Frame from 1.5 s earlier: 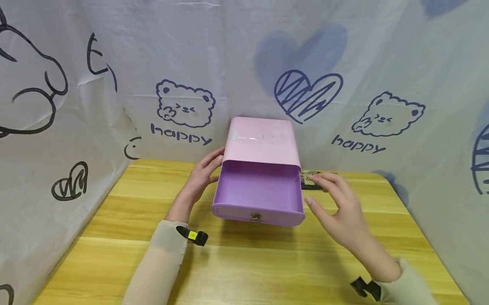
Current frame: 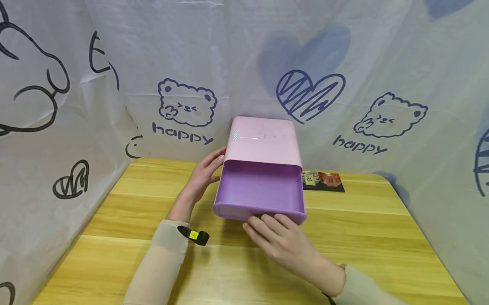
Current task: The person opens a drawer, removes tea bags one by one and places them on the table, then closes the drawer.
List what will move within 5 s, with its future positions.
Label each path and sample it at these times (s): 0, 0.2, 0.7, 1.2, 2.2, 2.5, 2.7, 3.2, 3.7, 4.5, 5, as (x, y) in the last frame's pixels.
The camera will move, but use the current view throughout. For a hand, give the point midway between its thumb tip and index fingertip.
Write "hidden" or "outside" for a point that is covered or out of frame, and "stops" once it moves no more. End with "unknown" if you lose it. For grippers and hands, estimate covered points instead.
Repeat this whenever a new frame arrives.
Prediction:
purple drawer: (261, 195) (260, 195) (260, 194) (261, 194) (261, 192) (262, 189) (262, 187) (263, 180) (263, 175) (263, 171) (262, 170)
right hand: (249, 225) (249, 224) (251, 221) (251, 220) (250, 214) (251, 209) (251, 206) (254, 191) (254, 181) (255, 173) (254, 178)

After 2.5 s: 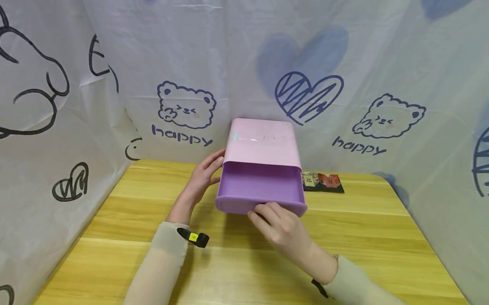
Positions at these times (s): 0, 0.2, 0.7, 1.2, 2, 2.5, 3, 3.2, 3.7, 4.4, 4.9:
purple drawer: (261, 190) (261, 188) (262, 181) (262, 176) (262, 172) stops
right hand: (250, 211) (250, 207) (253, 192) (253, 182) (254, 175) (253, 179) (254, 183) (256, 187) (252, 201) (251, 200) (251, 197)

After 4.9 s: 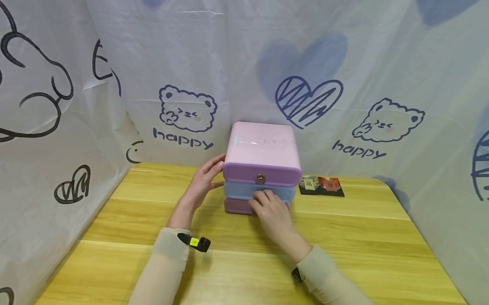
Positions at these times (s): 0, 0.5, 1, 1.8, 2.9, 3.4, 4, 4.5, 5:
blue drawer: (259, 191) (259, 191) (259, 192) (259, 196) (258, 207) (256, 212) stops
right hand: (251, 200) (254, 200) (255, 199) (254, 205) (250, 225) (247, 236) (247, 239) (254, 229) (258, 212)

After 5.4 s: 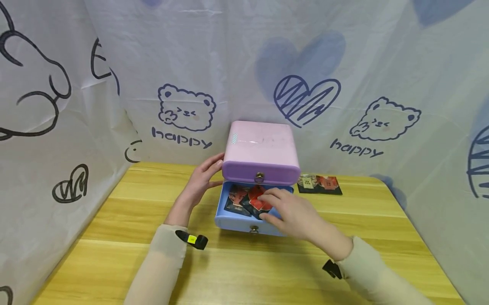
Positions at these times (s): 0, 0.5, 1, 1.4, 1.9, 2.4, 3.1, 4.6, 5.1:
bright red and black tea bag: (258, 202) (258, 202) (256, 202) (257, 202) (256, 200) (255, 196) hidden (297, 200) (311, 202)
right hand: (257, 205) (256, 203) (253, 206) (253, 207) (255, 203) (256, 196) (259, 191) (297, 199) (310, 203)

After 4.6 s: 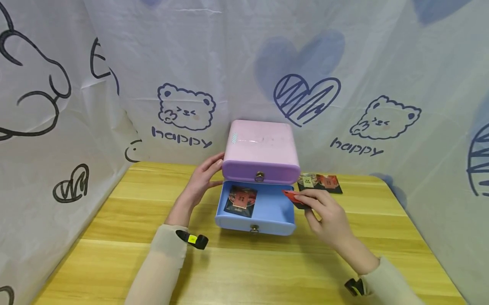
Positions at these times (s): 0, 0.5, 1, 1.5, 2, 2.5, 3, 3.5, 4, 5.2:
bright red and black tea bag: (296, 199) (311, 201) (321, 204) (328, 204) (331, 204) (332, 203) stops
right hand: (297, 199) (310, 202) (320, 204) (328, 204) (331, 203) (328, 204) (327, 205) (328, 204) (328, 205) (317, 191)

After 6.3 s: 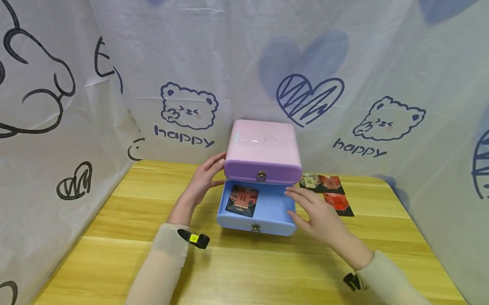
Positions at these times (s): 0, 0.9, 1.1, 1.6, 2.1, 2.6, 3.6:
right hand: (282, 201) (262, 201) (257, 203) (248, 205) (245, 204) (241, 204) (241, 205)

